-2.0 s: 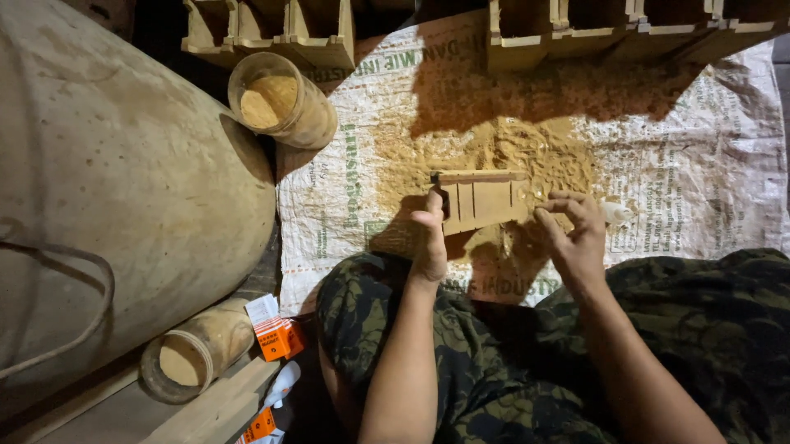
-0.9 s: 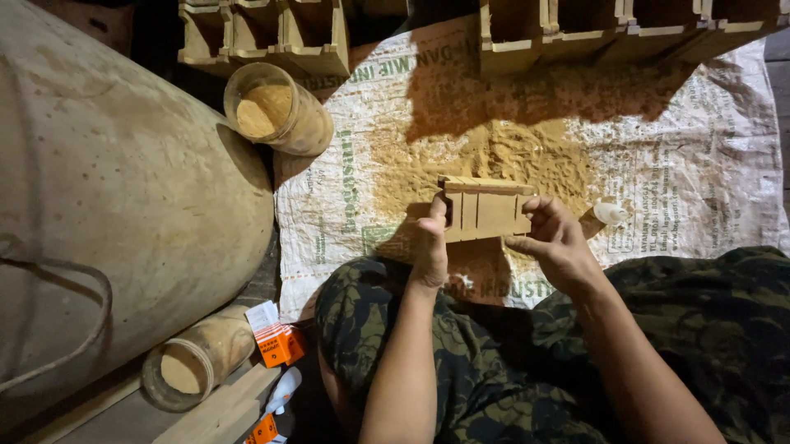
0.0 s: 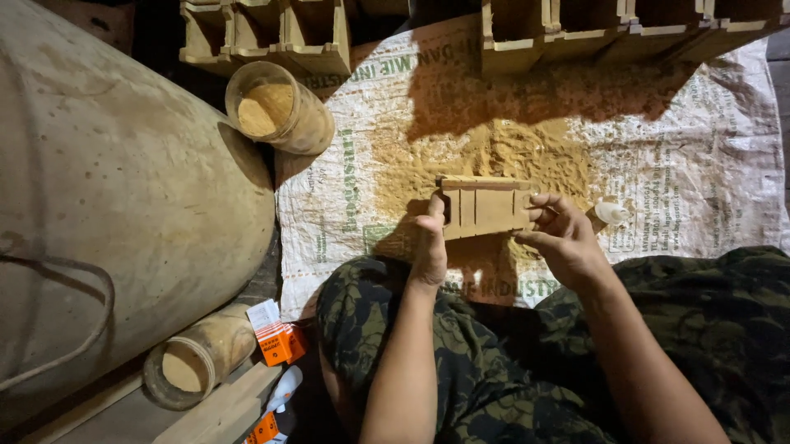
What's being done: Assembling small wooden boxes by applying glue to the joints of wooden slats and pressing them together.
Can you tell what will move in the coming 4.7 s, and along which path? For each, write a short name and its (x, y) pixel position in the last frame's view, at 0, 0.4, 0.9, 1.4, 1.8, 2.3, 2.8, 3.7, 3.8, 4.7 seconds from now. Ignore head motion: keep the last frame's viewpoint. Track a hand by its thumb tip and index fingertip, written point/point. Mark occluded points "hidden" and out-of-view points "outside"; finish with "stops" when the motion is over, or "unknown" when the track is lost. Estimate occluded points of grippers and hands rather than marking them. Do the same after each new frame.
left hand: (419, 222)/(440, 194) (409, 222)/(430, 190) (420, 213)/(439, 185) (430, 219)/(450, 194) (410, 219)/(433, 183) (410, 223)/(433, 191) (429, 213)/(451, 188) (437, 213)/(456, 190) (430, 216)/(452, 192) (423, 215)/(447, 181)
right hand: (523, 233)/(538, 199) (470, 256)/(470, 236) (466, 256)/(464, 231) (461, 232)/(480, 188) (518, 202)/(530, 195) (521, 227)/(525, 227) (473, 232)/(483, 226) (467, 225)/(491, 204) (475, 217)/(494, 202) (484, 223)/(542, 187)

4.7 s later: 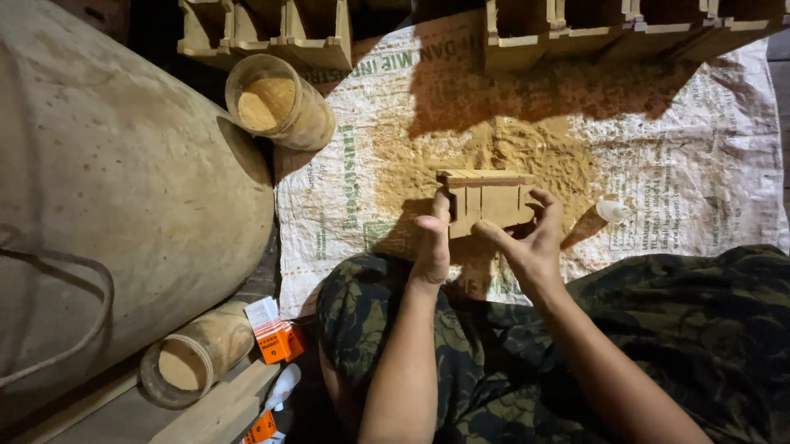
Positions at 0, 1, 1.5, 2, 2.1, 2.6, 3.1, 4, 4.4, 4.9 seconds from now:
small slotted wooden box: (486, 202) (466, 193) (475, 197) (483, 201) stops
left hand: (425, 211)/(448, 177) (405, 208)/(425, 171) (421, 212)/(435, 187) (424, 215)/(442, 189) (425, 215)/(444, 187) (432, 216)/(449, 186) (429, 202)/(448, 171) (434, 215)/(440, 193) (425, 217)/(444, 192) (427, 215)/(445, 187)
right hand: (487, 220)/(544, 184) (516, 235)/(519, 221) (482, 226)/(488, 223) (486, 219)/(537, 181) (482, 222)/(535, 185) (477, 222)/(528, 184) (479, 223)/(524, 182) (498, 224)/(523, 189) (496, 223)/(523, 192) (503, 223)/(523, 192)

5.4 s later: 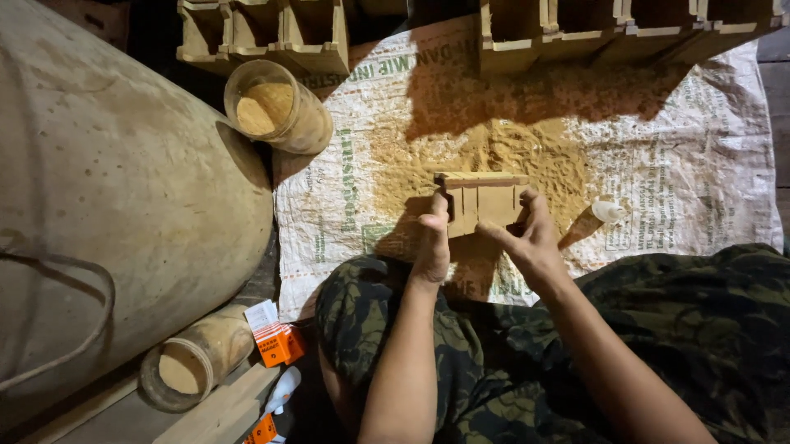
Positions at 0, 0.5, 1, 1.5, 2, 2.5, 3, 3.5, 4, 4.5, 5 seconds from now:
small white glue bottle: (606, 211) (606, 211) (606, 211) (606, 211) (606, 211) (606, 211) (606, 211) (621, 214) (501, 242) (473, 253) (473, 254)
left hand: (423, 218)/(445, 185) (409, 219)/(432, 189) (413, 216)/(437, 187) (427, 211)/(453, 186) (429, 211)/(456, 189) (429, 216)/(460, 191) (421, 211)/(445, 187) (410, 213)/(438, 186) (399, 208)/(424, 177) (407, 209)/(432, 182) (409, 211)/(431, 184)
right hand: (486, 226)/(521, 188) (523, 235)/(530, 214) (524, 227)/(525, 230) (461, 232)/(477, 204) (468, 230)/(484, 192) (481, 223)/(487, 183) (591, 229)/(622, 223) (604, 204)/(611, 209) (498, 250)/(509, 235) (479, 251)/(482, 243) (483, 253)/(480, 246)

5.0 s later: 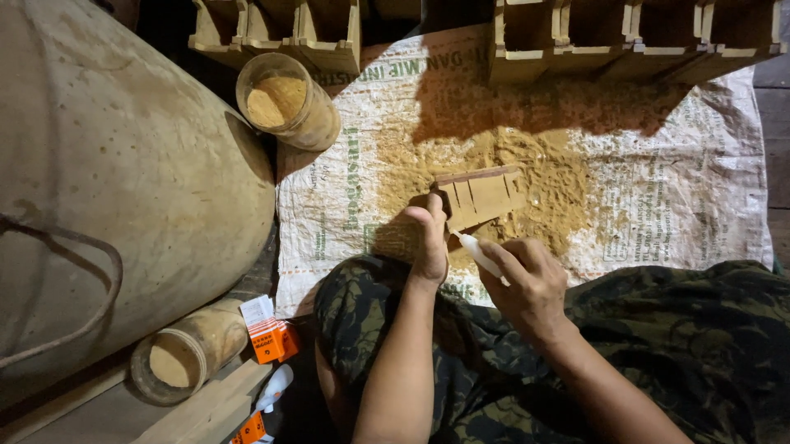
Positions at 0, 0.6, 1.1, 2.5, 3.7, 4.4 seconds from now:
small white glue bottle: (481, 254) (479, 254) (478, 254) (490, 253) (517, 245) (532, 239)
right hand: (487, 256)/(485, 248) (484, 256)/(482, 249) (481, 258)/(479, 252) (494, 255)/(490, 251) (516, 243)/(518, 241) (531, 235)/(532, 234)

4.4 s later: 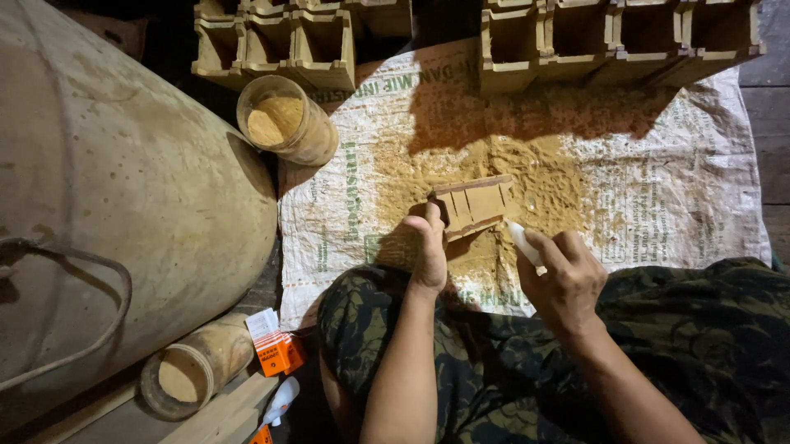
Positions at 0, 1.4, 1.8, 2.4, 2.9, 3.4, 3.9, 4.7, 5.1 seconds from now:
small slotted wooden box: (472, 206) (420, 198) (425, 204) (454, 213) (472, 228) (474, 228) (493, 237) (500, 240) (502, 241)
small white glue bottle: (526, 244) (621, 217) (625, 219) (620, 211) stops
left hand: (408, 224)/(432, 194) (427, 237)/(428, 217) (431, 228)/(408, 248) (459, 249)/(434, 268) (474, 251)/(474, 229) (479, 249)/(438, 198) (502, 264)/(461, 198) (512, 265)/(471, 206) (510, 268)/(476, 210)
right hand: (525, 240)/(526, 239) (605, 222)/(625, 215) (618, 219)/(637, 219) (656, 217)/(701, 193) (527, 236)/(512, 222) (512, 230)/(514, 228) (538, 216)/(536, 212) (524, 220)/(530, 205) (523, 220)/(530, 205)

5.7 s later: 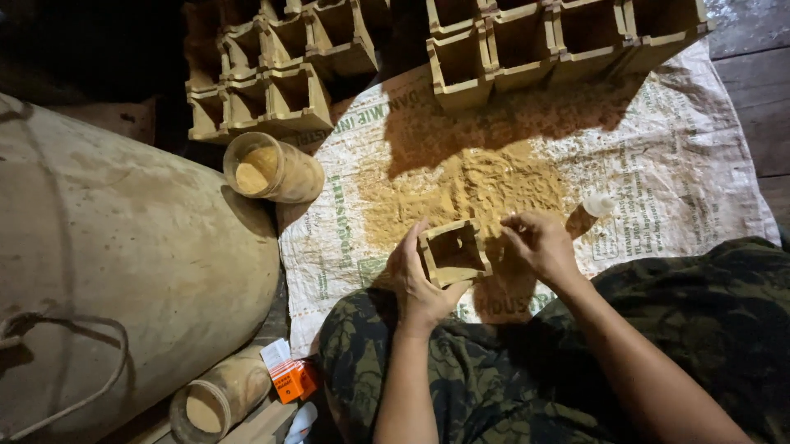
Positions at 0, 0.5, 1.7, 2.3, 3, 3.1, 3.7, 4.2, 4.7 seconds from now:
left hand: (473, 276)/(420, 223) (475, 284)/(426, 228) (480, 283)/(433, 228) (479, 286)/(437, 231) (477, 286)/(434, 232) (474, 284)/(433, 231) (474, 281)/(436, 231) (473, 278)/(447, 240) (459, 266)/(445, 240)
right hand: (503, 231)/(502, 223) (508, 237)/(513, 237) (491, 230)/(493, 222) (494, 232)/(498, 214) (488, 235)/(490, 212) (490, 243)/(492, 217) (509, 250)/(512, 251) (478, 255)/(475, 250) (463, 263)/(447, 253)

